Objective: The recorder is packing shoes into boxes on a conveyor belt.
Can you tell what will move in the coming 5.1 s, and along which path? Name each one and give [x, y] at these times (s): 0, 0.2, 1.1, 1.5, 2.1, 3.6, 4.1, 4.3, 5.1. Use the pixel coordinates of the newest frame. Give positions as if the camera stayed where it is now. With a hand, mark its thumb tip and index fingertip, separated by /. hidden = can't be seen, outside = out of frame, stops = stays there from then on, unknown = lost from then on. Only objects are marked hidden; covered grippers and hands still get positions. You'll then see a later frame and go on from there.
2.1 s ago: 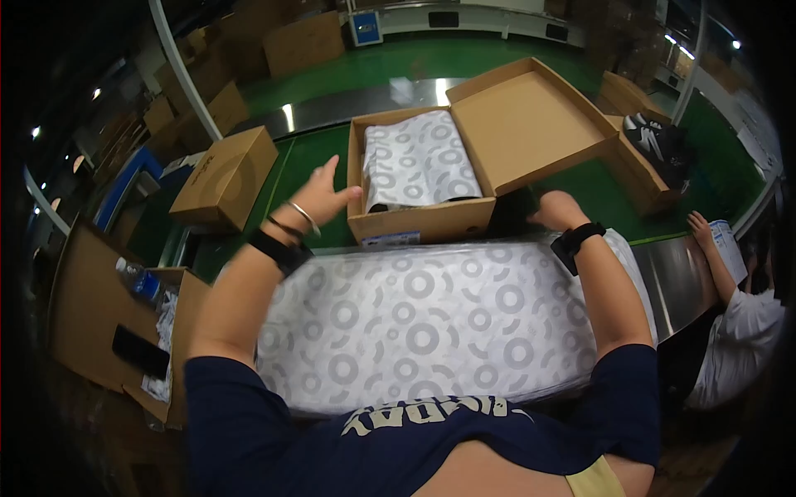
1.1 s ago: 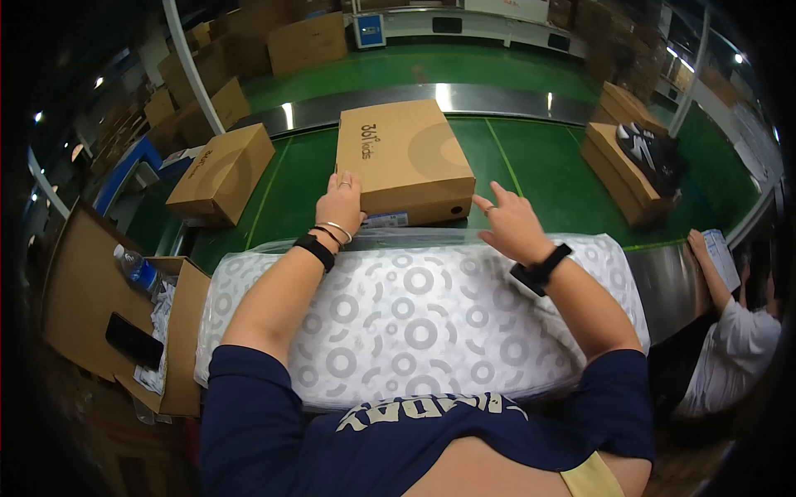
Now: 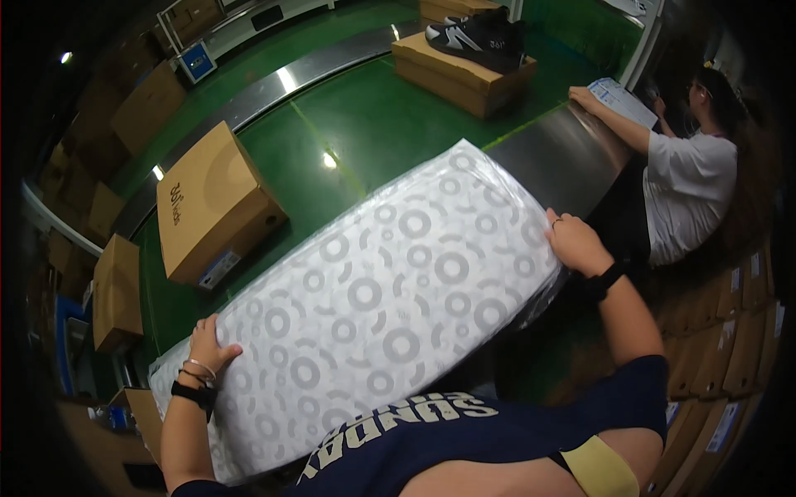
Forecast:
stack of patterned wrapping paper: [367, 304] [368, 301] [292, 411] stops
black and white sneaker: [475, 43] [475, 43] [382, 77] [313, 264] [322, 304] [283, 366] hidden hidden hidden
black and white sneaker: [485, 24] [485, 24] [485, 24] [485, 24] [485, 24] [485, 24] [485, 24] [485, 24] [424, 204]
sheet of patterned wrapping paper: hidden hidden hidden hidden [242, 382] [184, 348] [376, 290] [390, 312] [404, 321]
left hand: [239, 351]/[214, 315] [240, 359]/[203, 320] [251, 333]/[225, 294] [271, 320]/[187, 272] [224, 436]/[209, 433] [127, 388]/[137, 383] [279, 328]/[272, 284] [398, 304]/[400, 238] [440, 278]/[445, 244]
right hand: [547, 233]/[551, 216] [527, 105]/[533, 101] [381, 75]/[387, 52] [275, 201]/[254, 49] [288, 245]/[285, 239] [186, 289]/[176, 292] [464, 240]/[464, 234] [461, 230]/[449, 224] [466, 190]/[434, 159]

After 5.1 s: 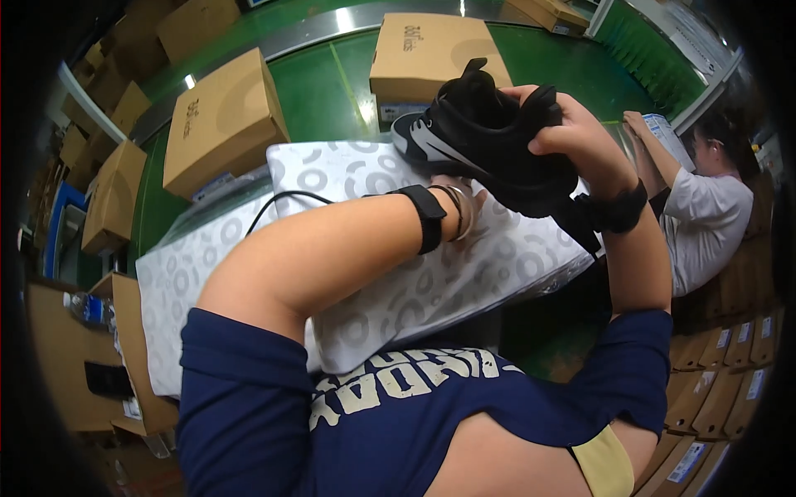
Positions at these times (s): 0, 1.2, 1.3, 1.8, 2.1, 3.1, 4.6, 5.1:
brown 361° kids shoebox: [433, 65] [433, 65] [433, 65] [433, 65] [433, 65] [383, 66] [375, 85] [375, 85]
black and white sneaker: [491, 139] [432, 219] [432, 219] [432, 219] [432, 219] hidden hidden [555, 74]
sheet of patterned wrapping paper: [417, 273] [382, 256] [378, 257] [382, 238] [394, 233] [426, 228] [439, 209] [470, 24]
left hand: [469, 234]/[481, 203] [349, 222]/[352, 191] [348, 223]/[351, 191] [351, 222]/[353, 189] [354, 222]/[359, 188] [297, 109]/[306, 126] [394, 243]/[341, 206] outside/[387, 12]
right hand: [533, 139]/[507, 106] [539, 207]/[533, 198] [535, 222]/[528, 214] [510, 201]/[499, 184] [501, 194]/[494, 160] [432, 113]/[417, 83] [527, 224]/[506, 188] [570, 14]/[536, 22]

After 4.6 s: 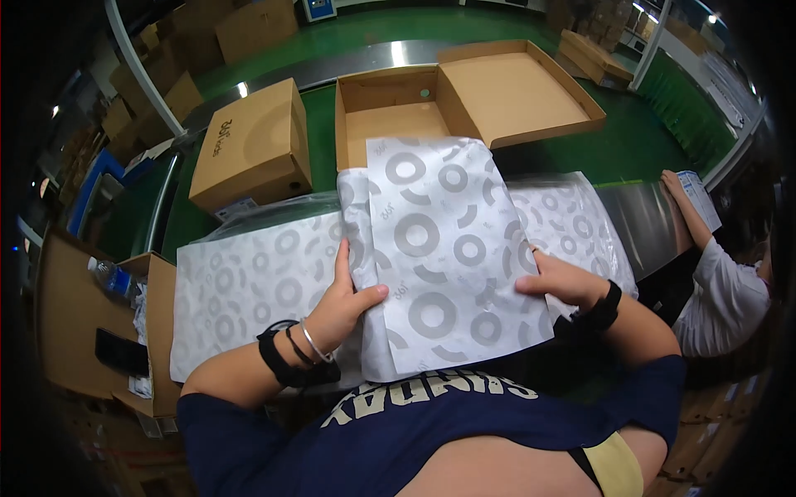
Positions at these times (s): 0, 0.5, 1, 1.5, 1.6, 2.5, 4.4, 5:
black and white sneaker: hidden [533, 145] [431, 116] hidden hidden hidden hidden hidden
sheet of patterned wrapping paper: [442, 255] [461, 88] [403, 75] [397, 102] [397, 102] [397, 102] hidden hidden
left hand: [384, 282]/[349, 239] [357, 34]/[387, 75] [354, 81]/[366, 88] [132, 222]/[130, 228] [140, 277]/[139, 274] [187, 238]/[183, 235] [363, 139]/[365, 129] [337, 136]/[328, 146]
right hand: [515, 282]/[508, 242] [566, 72]/[535, 81] [446, 73]/[442, 83] [439, 185]/[435, 177] [444, 184]/[441, 183] [440, 183]/[436, 184] [447, 123]/[478, 115] [491, 119]/[493, 115]

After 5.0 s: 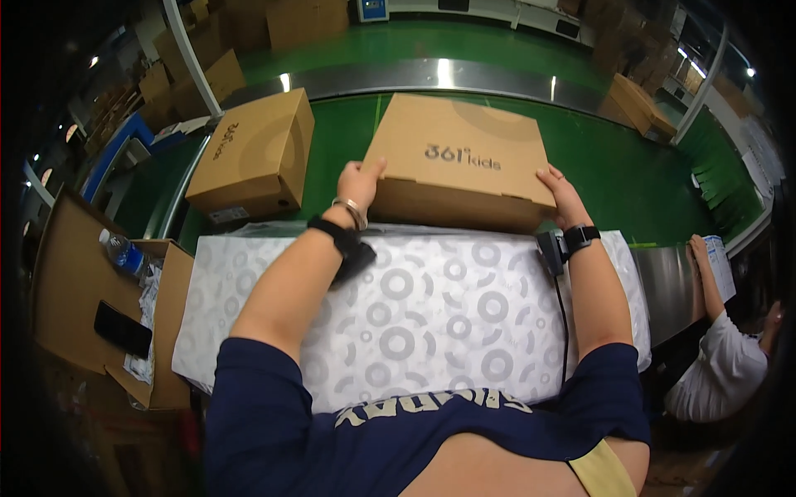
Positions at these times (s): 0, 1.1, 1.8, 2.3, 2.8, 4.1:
brown 361° kids shoebox: [458, 159] [343, 161] stops
left hand: [379, 157]/[366, 164] [594, 414]/[587, 418] [620, 302]/[613, 323] [548, 288]/[544, 291] [494, 202]/[499, 192] [514, 220]/[530, 184]
right hand: [538, 168]/[538, 163] [654, 64]/[670, 50] [609, 38]/outside [628, 48]/[623, 33] [592, 147]/[590, 139] [553, 245]/[567, 246]

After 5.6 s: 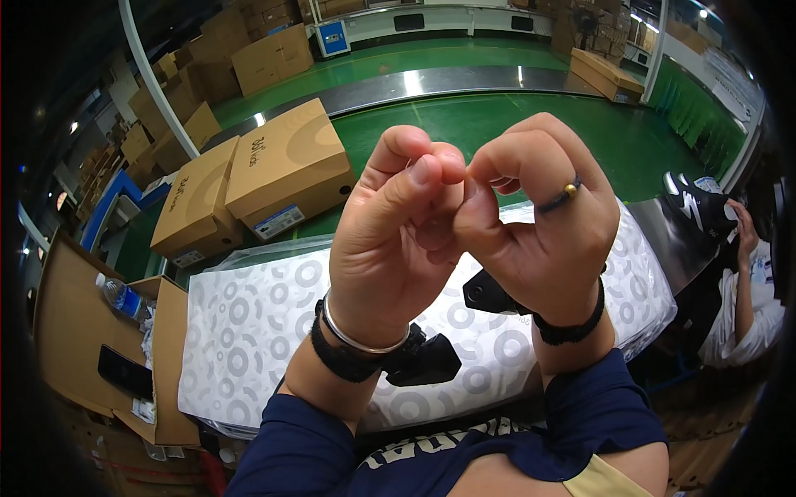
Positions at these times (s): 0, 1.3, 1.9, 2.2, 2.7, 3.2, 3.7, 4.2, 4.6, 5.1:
small white sachet with blue print: hidden hidden hidden hidden hidden [143, 268] [352, 175] [404, 266] [408, 270] [413, 269]
left hand: [422, 161]/[421, 134] [281, 251]/[267, 224] [158, 337]/[157, 336] [160, 349]/[157, 350] [119, 338]/[119, 334] [131, 269]/[133, 262] [322, 177]/[333, 164] [398, 257]/[402, 249] [401, 262]/[403, 258] [402, 263]/[406, 257]
right hand: [482, 171]/[489, 171] [502, 143]/[503, 144] [491, 165]/[501, 158] outside/[563, 446] outside/[588, 495] [614, 489]/[619, 478] [605, 480]/outside outside outside/[543, 496] outside

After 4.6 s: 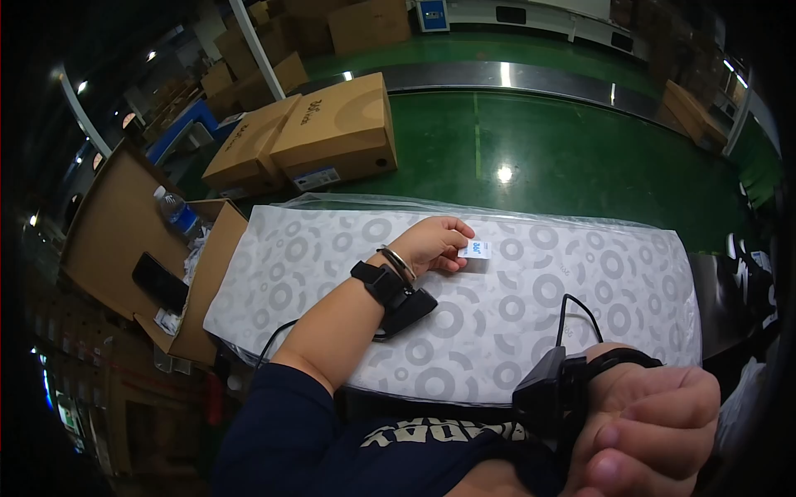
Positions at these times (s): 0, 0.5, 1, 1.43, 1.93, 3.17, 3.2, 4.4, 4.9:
right hand: outside/[568, 488] outside outside/[565, 481] outside outside outside/[584, 492] outside/[587, 488] outside/[596, 486] unknown

